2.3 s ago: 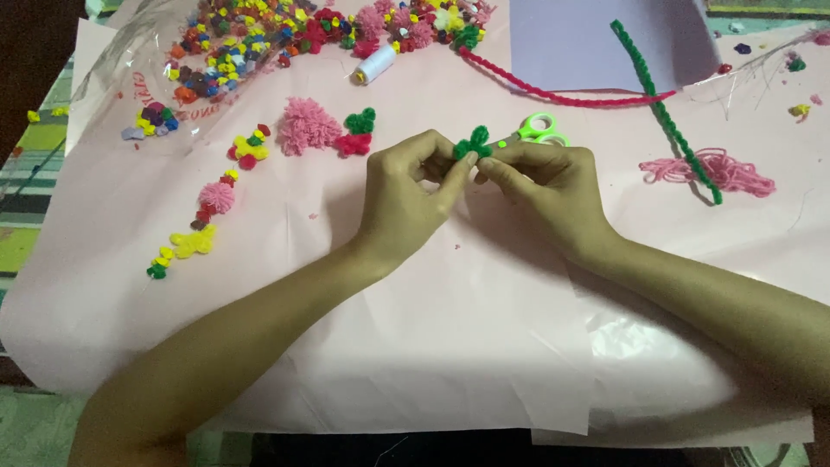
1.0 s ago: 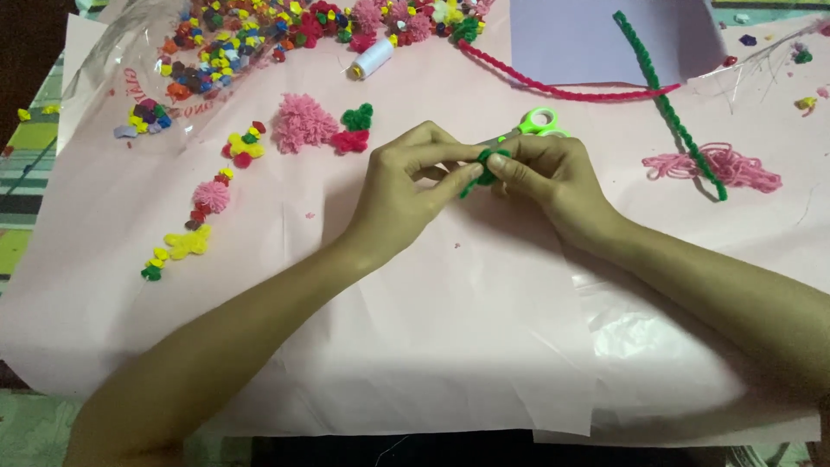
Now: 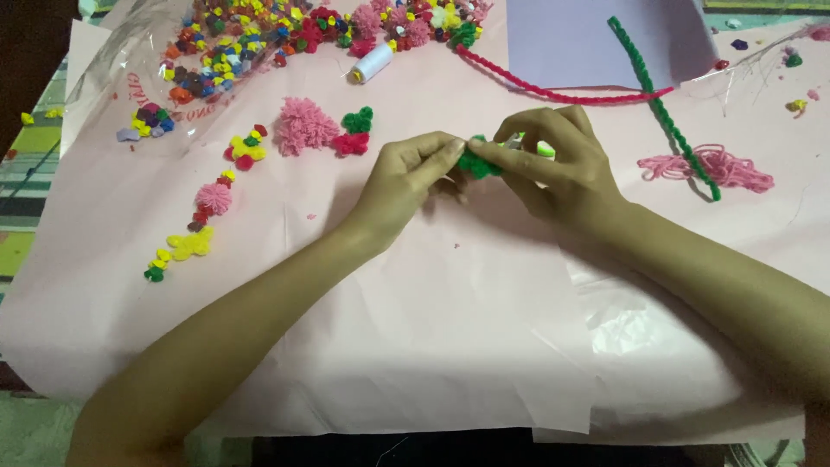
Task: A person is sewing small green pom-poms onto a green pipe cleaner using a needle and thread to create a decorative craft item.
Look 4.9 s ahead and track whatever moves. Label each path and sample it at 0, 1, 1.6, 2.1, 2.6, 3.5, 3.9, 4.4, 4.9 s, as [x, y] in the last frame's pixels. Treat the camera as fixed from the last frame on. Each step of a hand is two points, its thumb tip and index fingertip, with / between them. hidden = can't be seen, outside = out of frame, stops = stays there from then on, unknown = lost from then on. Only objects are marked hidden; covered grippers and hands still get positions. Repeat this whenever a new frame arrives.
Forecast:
left hand: [462, 141]/[482, 153] [467, 147]/[481, 173] [472, 146]/[475, 141] [476, 150]/[480, 144] [468, 161]/[459, 155] [483, 174]/[479, 163] [481, 162]/[465, 150] [489, 180]/[485, 168] [478, 154]/[485, 150]
right hand: [494, 148]/[476, 139] [495, 153]/[484, 144] [466, 194]/[473, 179] [474, 179]/[485, 185] [481, 162]/[485, 175] [484, 146]/[491, 158] [484, 161]/[480, 167] [480, 165]/[471, 174] [488, 155]/[489, 159]

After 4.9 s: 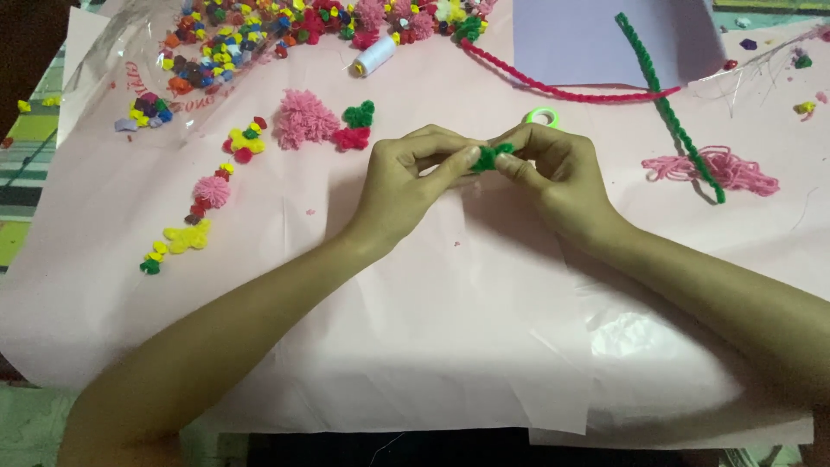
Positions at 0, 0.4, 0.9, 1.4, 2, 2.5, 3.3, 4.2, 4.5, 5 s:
small green pipe cleaner flower: [490, 156] [481, 156] [480, 140] [482, 147] [472, 153] [464, 140] [475, 159] [481, 154] [479, 148] [475, 161]
left hand: [477, 152]/[485, 148] [476, 169]/[478, 156] [476, 164]/[475, 141] [482, 161]/[481, 144] [481, 167]/[477, 155] [465, 150]/[466, 139] [480, 151]/[485, 148] [482, 159]/[484, 152] [478, 161]/[477, 152] [477, 171]/[475, 165]
right hand: [487, 153]/[488, 158] [476, 155]/[474, 163] [507, 131]/[490, 133] [491, 151]/[492, 151] [482, 162]/[482, 162] [488, 156]/[482, 146] [492, 153]/[491, 153] [500, 148]/[496, 144] [493, 152]/[489, 134] [488, 162]/[484, 160]

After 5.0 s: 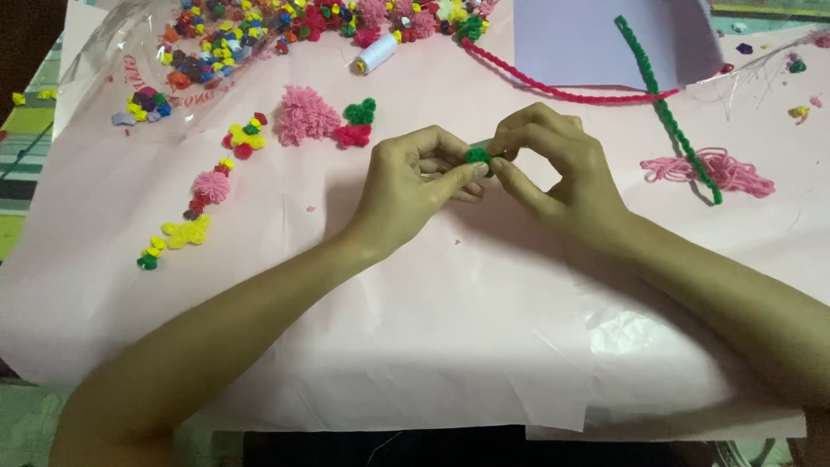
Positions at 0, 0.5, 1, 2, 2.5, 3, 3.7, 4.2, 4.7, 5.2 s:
small green pipe cleaner flower: [479, 158] [480, 161] [481, 144] [480, 139] [480, 155] [482, 137] [439, 101] [323, 79] [347, 84] [350, 100]
left hand: [481, 169]/[479, 163] [478, 174]/[477, 163] [452, 127]/[470, 143] [469, 153]/[478, 146] [472, 170]/[479, 168] [442, 112]/[475, 136] [422, 96]/[419, 85] [307, 66]/[303, 61] [326, 73]/[328, 71] [367, 91]/[346, 48]
right hand: [492, 160]/[488, 158] [491, 164]/[491, 166] [493, 151]/[496, 153] [497, 143]/[494, 147] [496, 152]/[495, 157] [504, 131]/[504, 134] [508, 135]/[501, 134] [463, 220]/[451, 197] [458, 228]/[454, 197] [463, 211]/[455, 201]

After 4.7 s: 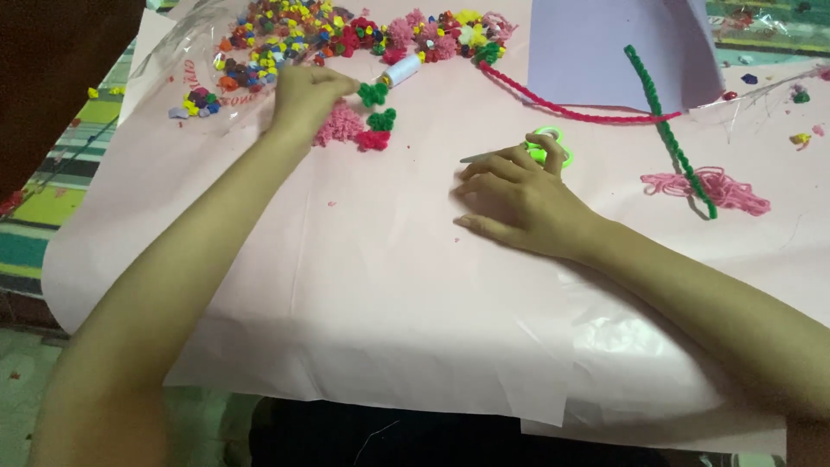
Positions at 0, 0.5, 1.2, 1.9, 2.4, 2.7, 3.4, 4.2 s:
red pipe cleaner: [575, 114] [575, 114] [568, 118] [538, 133] [561, 111] [572, 107] [583, 104] [582, 97]
left hand: [356, 85]/[357, 83] [389, 101]/[374, 64] [488, 188]/[468, 130] [478, 172]/[470, 181] [472, 161]/[465, 187] [476, 163]/[480, 181] [484, 156]/[480, 187] [482, 137]/[479, 174]
right hand: [461, 222]/[459, 195] [466, 207]/[460, 198] [598, 132]/[611, 124] [583, 102]/[581, 105] [662, 58]/[643, 62] [682, 48]/[654, 61] [698, 46]/[682, 59] [709, 43]/[690, 56]

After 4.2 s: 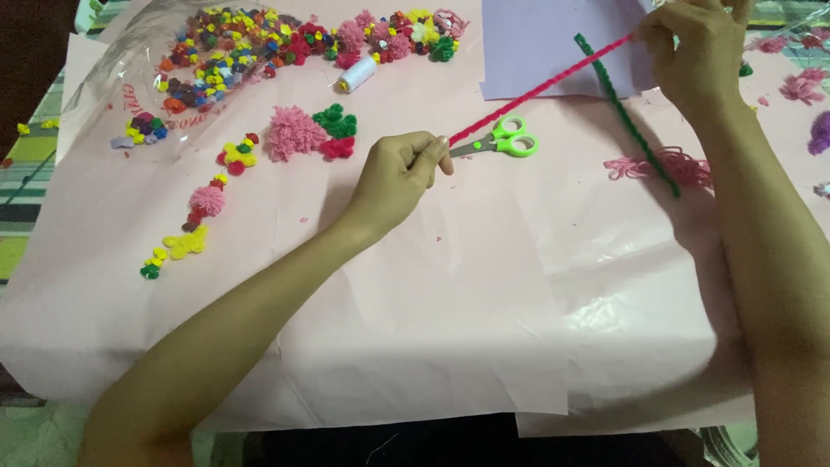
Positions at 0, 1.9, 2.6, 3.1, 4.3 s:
red pipe cleaner: [539, 88] [502, 89] [502, 90] [504, 93] [487, 95]
left hand: [444, 139]/[445, 177] [422, 135]/[435, 149] [425, 140]/[439, 153] [429, 145]/[442, 162] [419, 132]/[427, 145]

